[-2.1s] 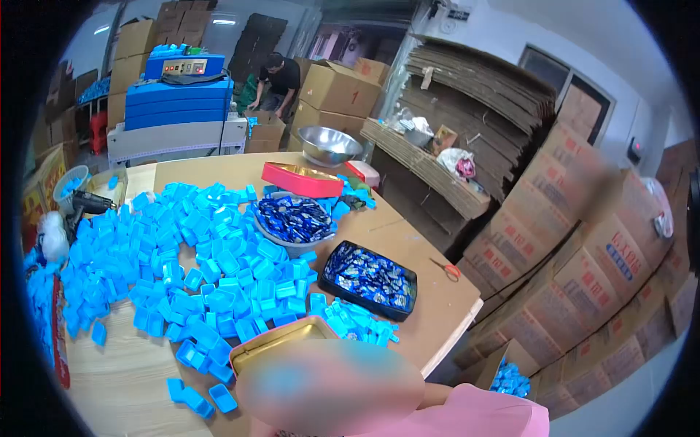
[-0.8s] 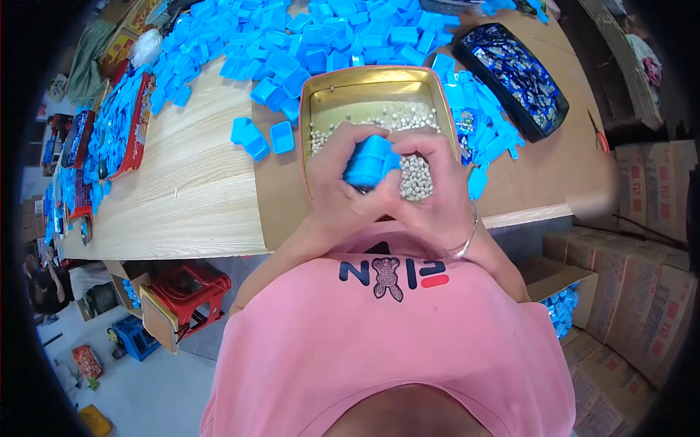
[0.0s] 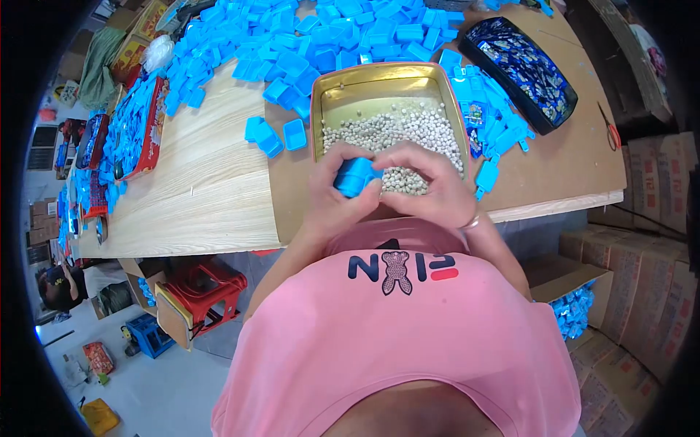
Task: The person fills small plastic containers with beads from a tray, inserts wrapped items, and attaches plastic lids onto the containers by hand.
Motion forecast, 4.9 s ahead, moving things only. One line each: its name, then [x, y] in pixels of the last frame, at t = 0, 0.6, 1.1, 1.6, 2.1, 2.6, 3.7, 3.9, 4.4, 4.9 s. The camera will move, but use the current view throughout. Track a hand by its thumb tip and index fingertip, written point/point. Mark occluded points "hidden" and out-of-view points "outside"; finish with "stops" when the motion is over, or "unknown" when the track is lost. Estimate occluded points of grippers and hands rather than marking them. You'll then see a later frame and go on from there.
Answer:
blue plastic container with lid: [354, 177] [372, 196] [377, 181] [360, 161] [359, 165] [373, 181] [234, 198] stops
blue plastic container: hidden hidden hidden hidden hidden hidden hidden [411, 46] [352, 115] [378, 143]
left hand: [378, 182]/[372, 157] [402, 197]/[388, 173] [404, 206]/[383, 136] [364, 171]/[344, 128] [372, 183]/[366, 134] [382, 188]/[379, 134] [220, 191]/[218, 189] [240, 176]/[232, 167] [356, 114]/[351, 101] [375, 136]/[367, 128]
right hand: [390, 191]/[388, 170] [397, 201]/[394, 188] [396, 194]/[389, 167] [388, 176]/[383, 150] [382, 169]/[368, 162] [390, 175]/[385, 171] [417, 47]/[417, 39] [422, 47]/[418, 30] [426, 118]/[418, 97] [385, 157]/[372, 126]

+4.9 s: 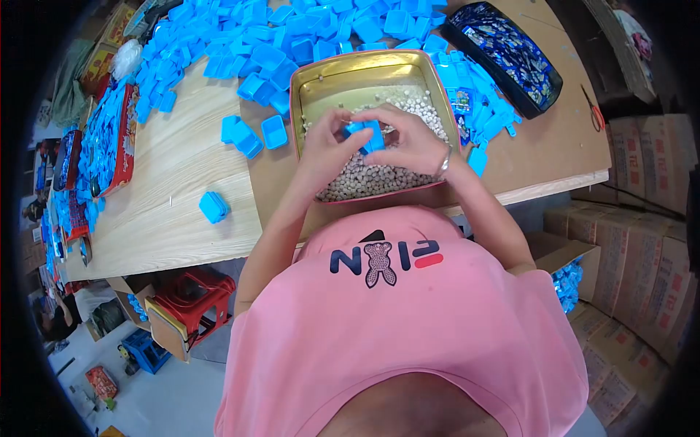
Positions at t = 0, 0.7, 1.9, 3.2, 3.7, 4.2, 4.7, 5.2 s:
blue plastic container: [366, 137] [345, 144] [366, 160] [363, 153] [354, 144] [354, 142] [360, 153] [362, 150]
shallow blue plastic insert: hidden hidden hidden outside [356, 91] [363, 113] [364, 146] [364, 144]
left hand: [362, 129]/[353, 121] [334, 130]/[346, 127] [367, 155]/[373, 143] [367, 158]/[370, 139] [357, 159]/[355, 130] [360, 166]/[358, 135] [364, 173]/[367, 135] [364, 173]/[368, 133]
right hand: [375, 151]/[359, 119] [398, 170]/[385, 157] [385, 146]/[388, 143] outside [377, 92]/[375, 92] [383, 127]/[378, 121] [379, 164]/[372, 156] [385, 172]/[379, 166]

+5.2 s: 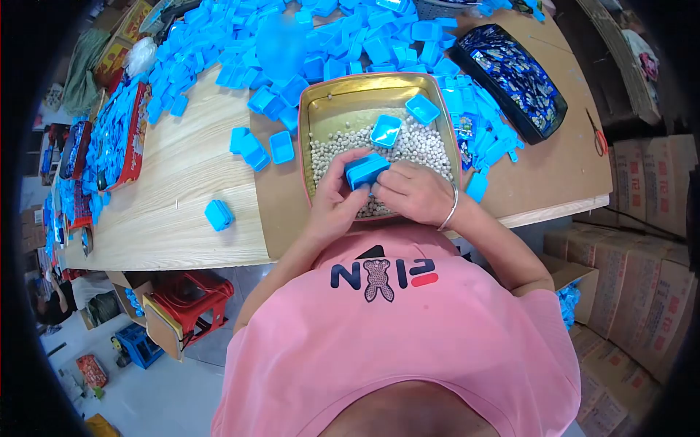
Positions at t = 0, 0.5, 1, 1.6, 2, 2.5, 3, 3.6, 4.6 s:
blue plastic container: [365, 174] [395, 179] [400, 182] [381, 176] [380, 176] [387, 174] [389, 171] [383, 170] [381, 174]
shallow blue plastic insert: [367, 168] [407, 176] [414, 180] [383, 173] [381, 173] [389, 172] [388, 169] [382, 169] [381, 173]
dark blue foil packet: hidden hidden hidden [465, 123] [465, 119] [476, 125] [392, 169] [380, 168] hidden
dark blue foil packet: hidden hidden hidden [466, 157] [466, 157] [466, 157] [467, 153] [408, 158] [380, 173]
blue plastic lid with tab: hidden hidden hidden hidden hidden hidden hidden [423, 134] [410, 145]
left hand: [366, 196]/[372, 158] [392, 209]/[407, 149] [398, 206]/[417, 155] [379, 170]/[386, 155] [379, 171]/[384, 157] [378, 171]/[388, 152] [381, 173]/[390, 150] [380, 161]/[384, 148] [381, 191]/[381, 155]
right hand: [386, 196]/[380, 190] [425, 194]/[421, 188] [430, 194]/[426, 185] [473, 131]/[474, 124] [465, 120]/[467, 107] [480, 116]/[478, 108] [462, 143]/[462, 130] [434, 159]/[434, 140] [478, 191]/[487, 182]

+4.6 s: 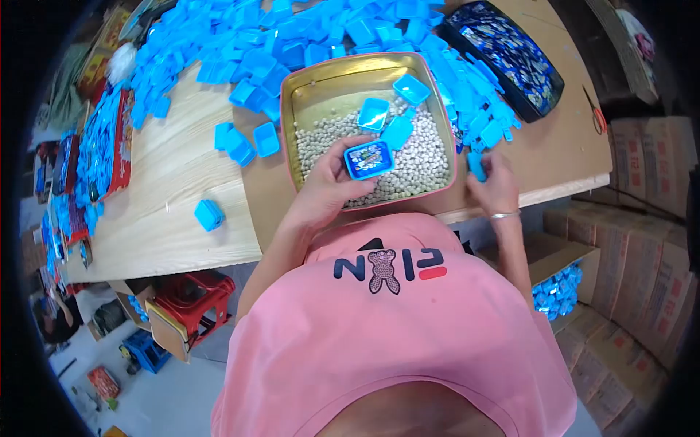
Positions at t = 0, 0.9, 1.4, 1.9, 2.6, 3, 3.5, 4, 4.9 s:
blue plastic container: [370, 161] [377, 171] [383, 173] [376, 172] [371, 166] [371, 165] [368, 163] [358, 162] [352, 169]
blue plastic lid with tab: [477, 165] [378, 169] [384, 171] [381, 184] [377, 180] [376, 178] [370, 173] [358, 160] [359, 168]
left hand: [371, 179]/[368, 141] [383, 194]/[382, 152] [387, 197]/[386, 152] [378, 188]/[382, 156] [375, 181]/[380, 151] [373, 180]/[378, 150] [364, 183]/[367, 144] [352, 167]/[354, 142] [374, 180]/[371, 145]
right hand: [475, 173]/[484, 163] [403, 186]/[389, 169] [407, 187]/[394, 172] [402, 191]/[390, 178] unknown

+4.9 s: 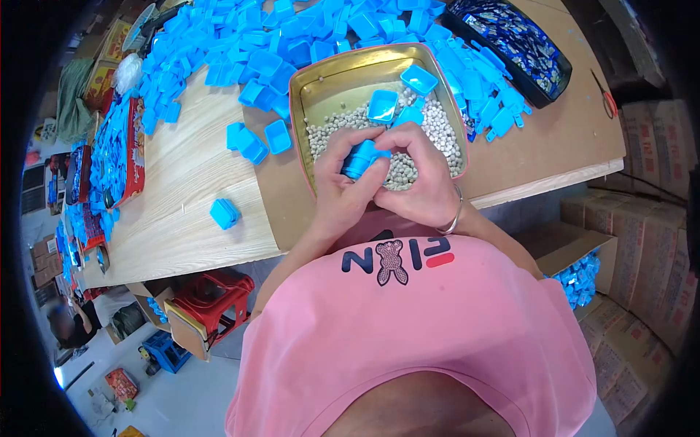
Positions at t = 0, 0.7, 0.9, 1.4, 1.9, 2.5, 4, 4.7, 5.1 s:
blue plastic container: [362, 160] [329, 154] [336, 169] [335, 164] [331, 177] [202, 213] stops
blue plastic lid with tab: [370, 158] [333, 155] [339, 169] [339, 164] [333, 177] [203, 213] [197, 215] stops
blue plastic container: hidden hidden hidden hidden hidden [364, 25] [359, 159] [360, 160] [354, 158]
left hand: [385, 170]/[380, 135] [345, 169]/[331, 126] [342, 180]/[341, 139] [355, 169]/[340, 137] [347, 181]/[341, 156] [185, 204]/[188, 208] [361, 175]/[359, 143] [344, 148]/[357, 141] [343, 143]/[363, 136]
right hand: [380, 183]/[380, 146] [360, 172]/[356, 150] [364, 178]/[356, 173] [364, 159]/[361, 155] [359, 173]/[359, 166] [360, 25]/[364, 7] [403, 163]/[392, 154] [428, 146]/[423, 144] [365, 151]/[364, 148]

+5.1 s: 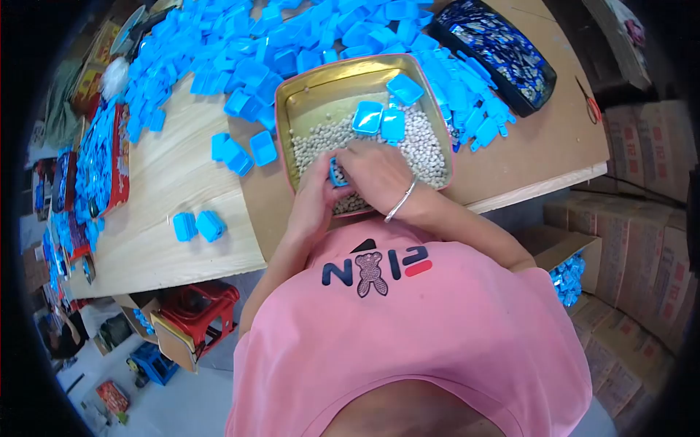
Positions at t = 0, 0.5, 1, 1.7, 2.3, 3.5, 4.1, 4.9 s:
blue plastic container: [405, 90] [405, 90] [386, 94] hidden hidden hidden hidden hidden
blue plastic container: [340, 172] [336, 170] [339, 168] [342, 169] [345, 170] [346, 171] [340, 163] [321, 151]
shallow blue plastic insert: hidden hidden hidden hidden hidden [284, 28] [325, 49] [336, 137]
left hand: [330, 156]/[350, 149] [341, 167]/[338, 154] [346, 168]/[340, 153] [347, 169]/[347, 156] [351, 171]/[352, 157] [349, 174]/[354, 158] [348, 182]/[344, 148] [336, 168]/[324, 133]
right hand: [351, 165]/[350, 162] [440, 104]/[439, 102] [396, 95]/[391, 87] [352, 22]/[347, 21] [297, 8]/[301, 5] [289, 37]/[278, 26] [338, 33]/[315, 32] [352, 140]/[338, 121]

